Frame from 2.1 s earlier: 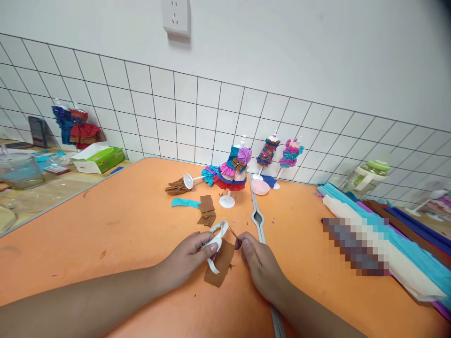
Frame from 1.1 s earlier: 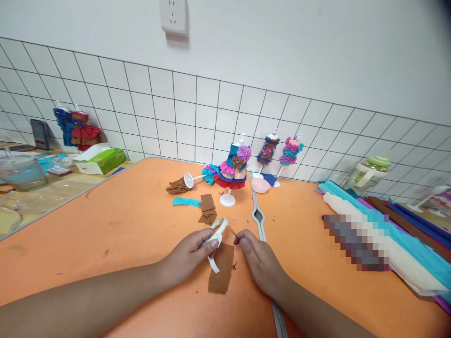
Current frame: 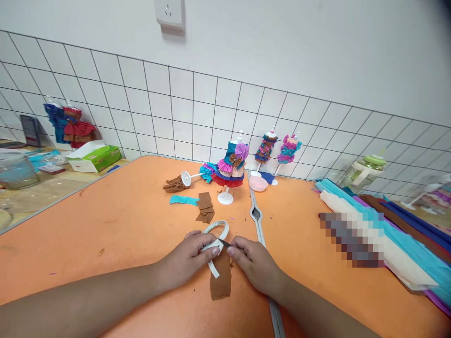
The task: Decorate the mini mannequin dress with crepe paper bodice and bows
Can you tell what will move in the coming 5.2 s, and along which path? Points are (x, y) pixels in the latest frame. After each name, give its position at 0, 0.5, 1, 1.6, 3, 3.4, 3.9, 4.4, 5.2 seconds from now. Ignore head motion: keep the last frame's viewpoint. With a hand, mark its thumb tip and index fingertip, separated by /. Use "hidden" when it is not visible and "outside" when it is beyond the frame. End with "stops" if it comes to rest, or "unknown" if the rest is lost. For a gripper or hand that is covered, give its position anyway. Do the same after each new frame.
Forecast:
white double-sided tape roll: (216, 237) (196, 207) (178, 205) (177, 209) stops
brown crepe paper piece: (221, 276) (221, 276) (221, 276) (217, 252) (214, 244) (213, 242) (209, 245) (207, 247) (212, 239)
yellow and green thread snips: (228, 245) (247, 232) (245, 236) (264, 244) (245, 239) (258, 243) (256, 241) (263, 244) (263, 244)
left hand: (220, 247)/(216, 257) (200, 221)/(198, 228) (189, 213)/(184, 214) (210, 262)/(221, 253) (211, 258)/(212, 261) (210, 259)/(212, 261) (209, 259)/(212, 262) (209, 259)/(211, 263) (211, 256)/(214, 260)
right hand: (229, 248)/(235, 260) (247, 233)/(251, 239) (244, 244)/(238, 234) (230, 265)/(225, 260) (251, 245)/(248, 250) (265, 253)/(259, 259) (273, 248)/(267, 254) (303, 217)/(296, 215) (222, 254)/(221, 259)

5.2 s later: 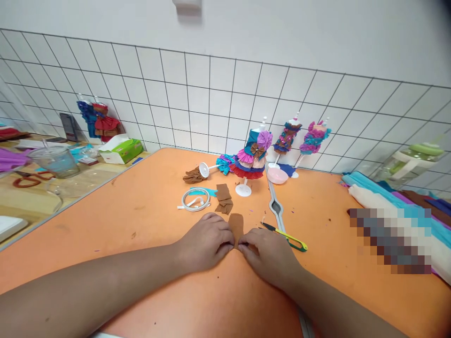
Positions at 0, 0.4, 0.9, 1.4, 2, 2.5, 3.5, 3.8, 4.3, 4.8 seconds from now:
brown crepe paper piece: (236, 229) (234, 227) (237, 229) (237, 228) (237, 230) (236, 229) (236, 233) (235, 235) (236, 239) (236, 239)

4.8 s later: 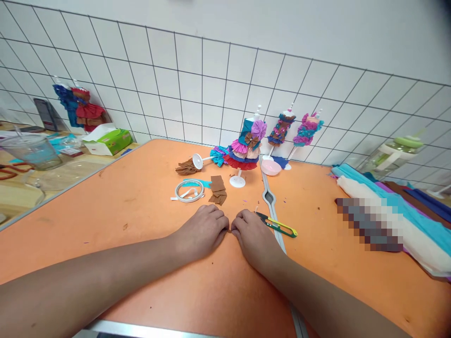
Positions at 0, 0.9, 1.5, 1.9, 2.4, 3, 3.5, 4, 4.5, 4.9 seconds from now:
brown crepe paper piece: (230, 229) (233, 232) (231, 224) (229, 210) (232, 211) (234, 212) (236, 214) (231, 207) (233, 214) (234, 219)
small white tape strip: (256, 207) (254, 210) (252, 212) (240, 219) (229, 219) (231, 216) (232, 218) (229, 214) (231, 217) hidden
left hand: (225, 229)/(226, 233) (225, 232)/(227, 236) (225, 225)/(225, 231) (225, 214)/(224, 218) (229, 213)/(228, 217) (230, 215)/(231, 220) (232, 219)/(232, 224) (228, 207)/(226, 218) (231, 212)/(228, 221) (229, 217)/(227, 229)
right hand: (236, 228)/(234, 234) (244, 224)/(242, 224) (255, 210)/(252, 212) (246, 218)/(241, 220) (230, 221)/(227, 225) (231, 216)/(230, 225) (229, 217)/(233, 227) (231, 221)/(230, 223) (231, 220)/(231, 222) (233, 228)/(233, 228)

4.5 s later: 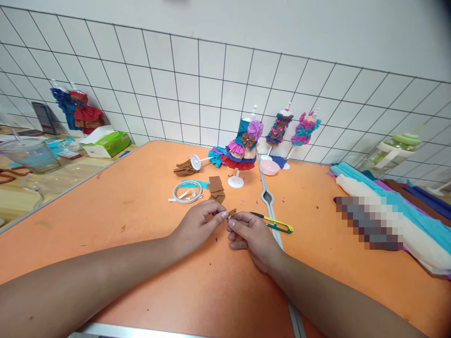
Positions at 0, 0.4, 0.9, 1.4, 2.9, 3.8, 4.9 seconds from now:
brown crepe paper piece: (230, 214) (231, 220) (233, 227) (232, 229) (225, 259) (230, 238) (223, 238)
small white tape strip: (228, 218) hidden hidden hidden hidden hidden (225, 236)
left hand: (228, 213)/(226, 222) (226, 218)/(225, 229) (225, 229)/(226, 231) (229, 228)/(233, 227) (221, 257)/(224, 265) (223, 237)/(225, 241) (228, 234)/(225, 243)
right hand: (228, 220)/(229, 222) (230, 228)/(230, 228) (230, 236)/(229, 221) (236, 227)/(233, 229) (226, 253)/(225, 258) (232, 243)/(227, 240) (232, 238)/(226, 239)

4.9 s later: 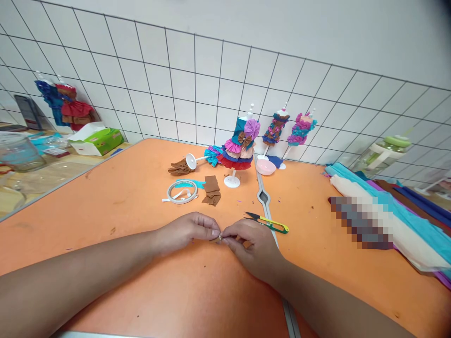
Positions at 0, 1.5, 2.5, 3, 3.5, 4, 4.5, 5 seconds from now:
brown crepe paper piece: (218, 239) (223, 227) (226, 225) (225, 231) (225, 241) (226, 226) (225, 223) (224, 215)
small white tape strip: (220, 238) (220, 228) hidden hidden hidden hidden hidden hidden
left hand: (223, 236)/(220, 245) (222, 227)/(218, 233) (225, 228)/(222, 231) (223, 231)/(218, 234) (222, 243)/(221, 244) (223, 231)/(220, 233) (226, 228)/(222, 232) (223, 222)/(221, 218)
right hand: (227, 240)/(221, 240) (230, 235)/(227, 223) (227, 229)/(229, 223) (229, 237)/(225, 222) (231, 242)/(228, 242) (228, 232)/(229, 228) (228, 227)/(230, 226) (229, 230)/(229, 218)

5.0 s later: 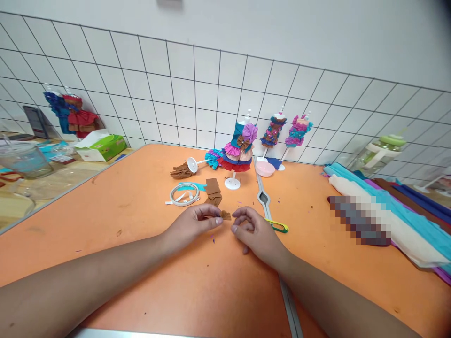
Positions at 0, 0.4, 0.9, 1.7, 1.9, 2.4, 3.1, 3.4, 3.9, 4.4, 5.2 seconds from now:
brown crepe paper piece: (225, 216) (227, 219) (229, 222) (226, 228) (225, 224) (226, 227) (227, 227) (226, 226) (218, 213) (221, 216) (226, 223)
yellow and green thread snips: (275, 225) (275, 225) (275, 225) (275, 225) (275, 225) (275, 225) (275, 225) (275, 225) (258, 211) (235, 223) (235, 225)
left hand: (224, 222)/(222, 219) (225, 223)/(224, 219) (225, 223)/(223, 227) (225, 231)/(219, 233) (227, 235)/(220, 234) (227, 228)/(219, 232) (227, 227)/(220, 232) (226, 225)/(220, 229) (218, 212)/(213, 219) (221, 216)/(216, 221) (225, 223)/(221, 229)
right hand: (230, 230)/(230, 218) (223, 229)/(227, 233) (230, 231)/(233, 234) (229, 233)/(230, 234) (228, 229)/(229, 232) (229, 230)/(229, 231) (230, 226)/(230, 225) (238, 220)/(236, 219) (255, 218)/(258, 219) (237, 222)/(235, 228) (234, 224)/(236, 229)

